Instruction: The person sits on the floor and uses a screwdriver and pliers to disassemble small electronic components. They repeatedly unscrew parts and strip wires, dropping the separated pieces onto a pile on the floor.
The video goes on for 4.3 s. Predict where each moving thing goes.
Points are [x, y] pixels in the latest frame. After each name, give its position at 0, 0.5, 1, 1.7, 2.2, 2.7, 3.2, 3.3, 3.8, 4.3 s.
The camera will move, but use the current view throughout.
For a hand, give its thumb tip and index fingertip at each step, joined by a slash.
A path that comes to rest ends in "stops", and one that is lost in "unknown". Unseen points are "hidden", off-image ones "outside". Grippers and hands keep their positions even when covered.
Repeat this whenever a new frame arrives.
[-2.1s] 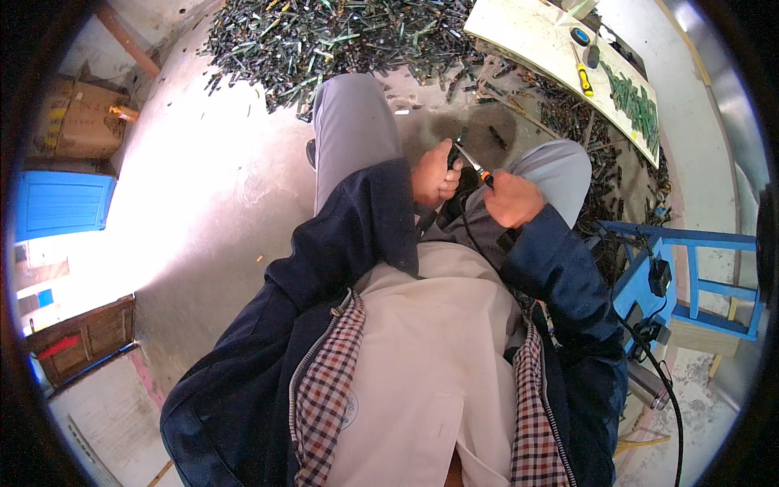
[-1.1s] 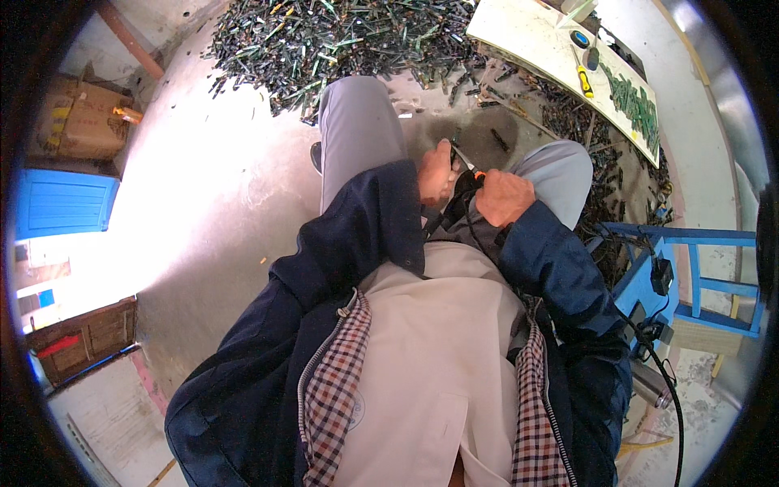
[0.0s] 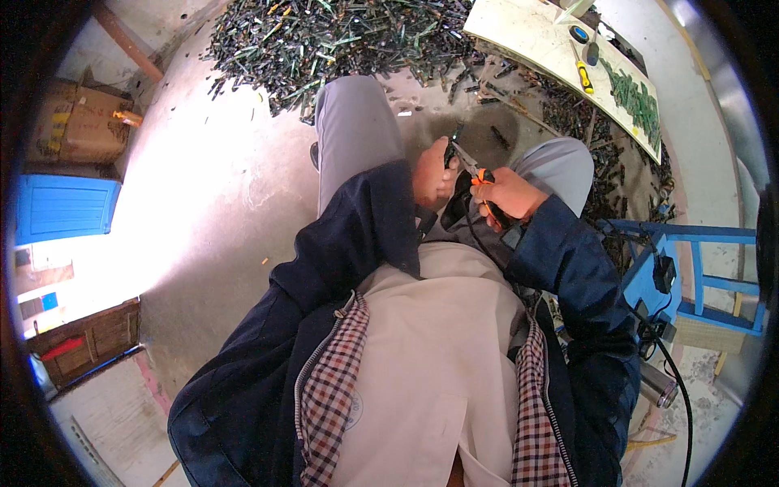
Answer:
right hand: [474, 192]/[480, 202] [493, 191]/[503, 190] [494, 189]/[499, 185] [489, 188]/[496, 183] [490, 190]/[496, 185] [486, 187]/[493, 182] [485, 192]/[493, 196] [483, 193]/[491, 200] [496, 188]/[503, 185] [495, 185]/[503, 182]

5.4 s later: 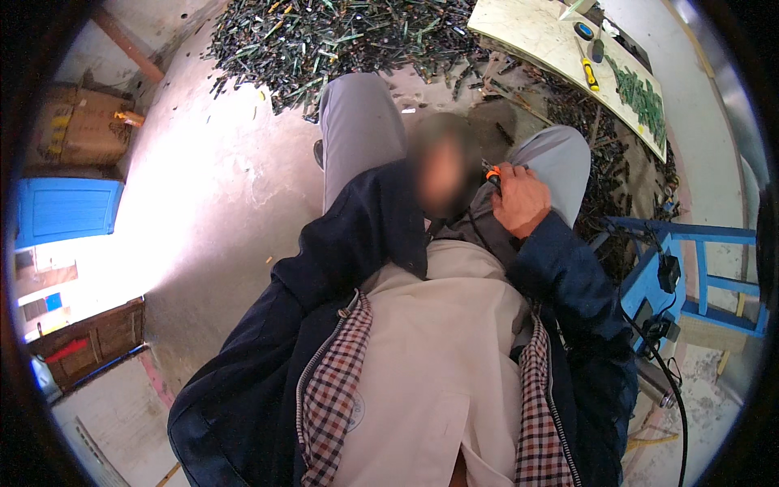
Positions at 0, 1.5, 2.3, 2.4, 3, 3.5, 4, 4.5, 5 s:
orange and black needle-nose pliers: [491, 174] [484, 177] [505, 158] [506, 150] [557, 62] [551, 44] stops
yellow and black screwdriver: [587, 67] [587, 67] [587, 67] [587, 67] [587, 67] [598, 70] [609, 73] [519, 161] [512, 161]
right hand: [501, 192]/[508, 174] [483, 194]/[480, 197] [509, 167]/[495, 159] [510, 161]/[499, 154] [549, 69]/[565, 65] [560, 47]/[572, 48] [599, 88]/[603, 92] [540, 167]/[531, 166] [530, 165]/[526, 168]

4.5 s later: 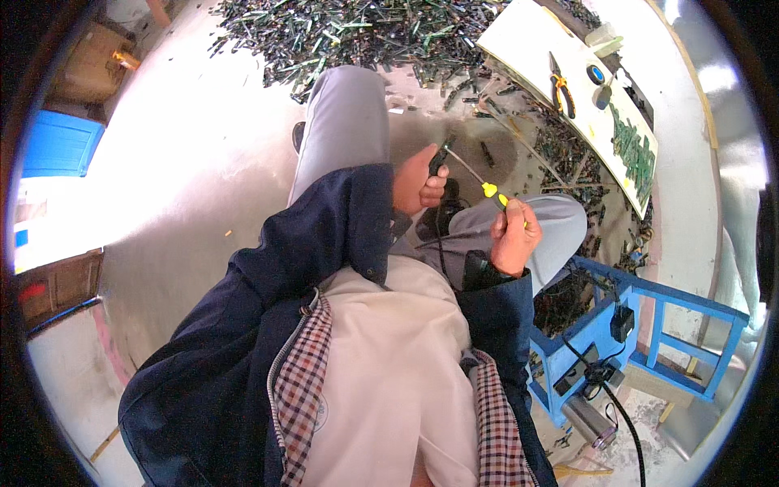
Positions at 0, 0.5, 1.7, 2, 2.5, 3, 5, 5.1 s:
right hand: [514, 202]/[505, 199] [504, 197]/[499, 198] [496, 195]/[493, 194] [502, 187]/[503, 187] [501, 199]/[505, 196] [494, 201]/[499, 194] [506, 201]/[506, 200] [498, 203]/[497, 202]

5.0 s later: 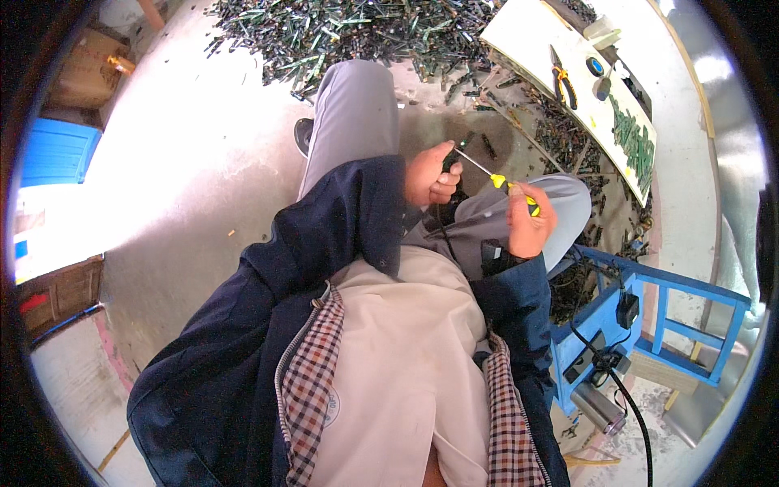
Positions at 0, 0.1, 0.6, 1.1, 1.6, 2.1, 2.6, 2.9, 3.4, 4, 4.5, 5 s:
yellow and black screwdriver: [500, 183] [493, 184] [456, 186] [460, 181] [469, 185] [454, 172] [448, 165] [473, 177] [463, 184] [449, 171] [444, 165] [468, 169]
small black and green circuit board component: [454, 153] [451, 152] [447, 141] [445, 138] [447, 142] [445, 129] [436, 121] [440, 130] [440, 132] [438, 127] [438, 120] [439, 129]
left hand: [453, 143]/[452, 170] [451, 144]/[451, 170] [442, 138]/[446, 162] [443, 137]/[444, 156] [443, 141]/[444, 161] [439, 127]/[443, 148] [432, 125]/[433, 143] [435, 128]/[437, 149] [436, 132]/[438, 150] [431, 128]/[436, 147] stops
right hand: [514, 190]/[514, 189] [506, 192]/[505, 191] [453, 197]/[450, 183] [456, 190]/[461, 174] [466, 196]/[463, 182] [450, 178]/[452, 168] [449, 179]/[455, 163] [477, 183]/[467, 174] [472, 187]/[460, 183] [448, 176]/[443, 175] [442, 176]/[452, 167] [471, 174]/[470, 161]

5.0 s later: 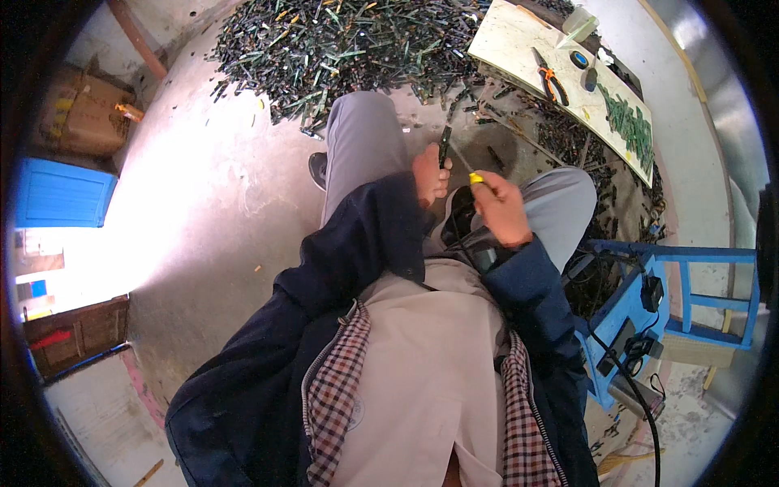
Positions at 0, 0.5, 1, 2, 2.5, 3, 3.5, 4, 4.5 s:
orange and black needle-nose pliers: [547, 73] [547, 73] [547, 73] [527, 148] [487, 194] [474, 185] stops
yellow and black screwdriver: [476, 179] [598, 119] [581, 92] stops
left hand: [438, 146]/[447, 165] [440, 146]/[446, 168] [431, 149]/[440, 172] [436, 148]/[445, 171] [444, 150]/[451, 169] [438, 147]/[447, 168] [448, 160]/[443, 166] [435, 143]/[446, 168] [434, 143]/[444, 169]
right hand: [480, 184]/[477, 171] [591, 127]/[601, 120] [582, 100]/[588, 93] [545, 161]/[519, 155] [488, 223]/[490, 209] [480, 210]/[492, 197] [477, 211]/[492, 195] [477, 206]/[489, 195] [484, 200]/[494, 189]

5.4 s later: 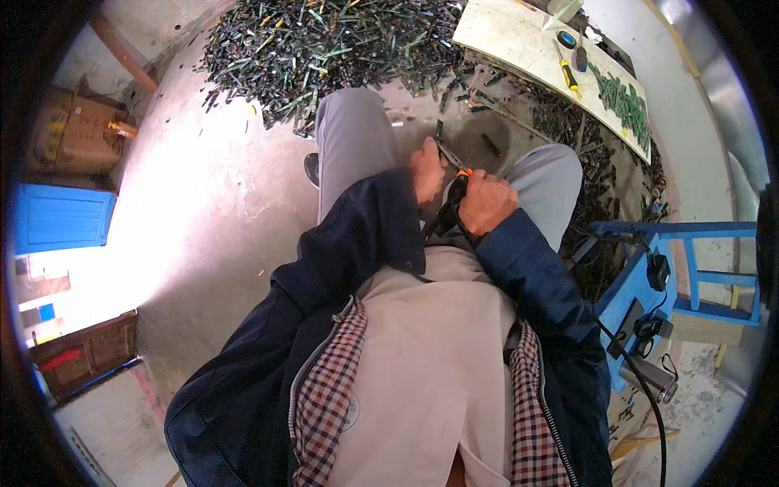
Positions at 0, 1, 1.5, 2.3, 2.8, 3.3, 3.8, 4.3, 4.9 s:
right hand: [474, 190]/[481, 183] [463, 192]/[476, 180] [462, 190]/[473, 178] [472, 190]/[481, 179] [470, 192]/[479, 180] [460, 187]/[466, 182] [471, 196]/[468, 200] [468, 191]/[454, 195] [474, 191]/[447, 188]

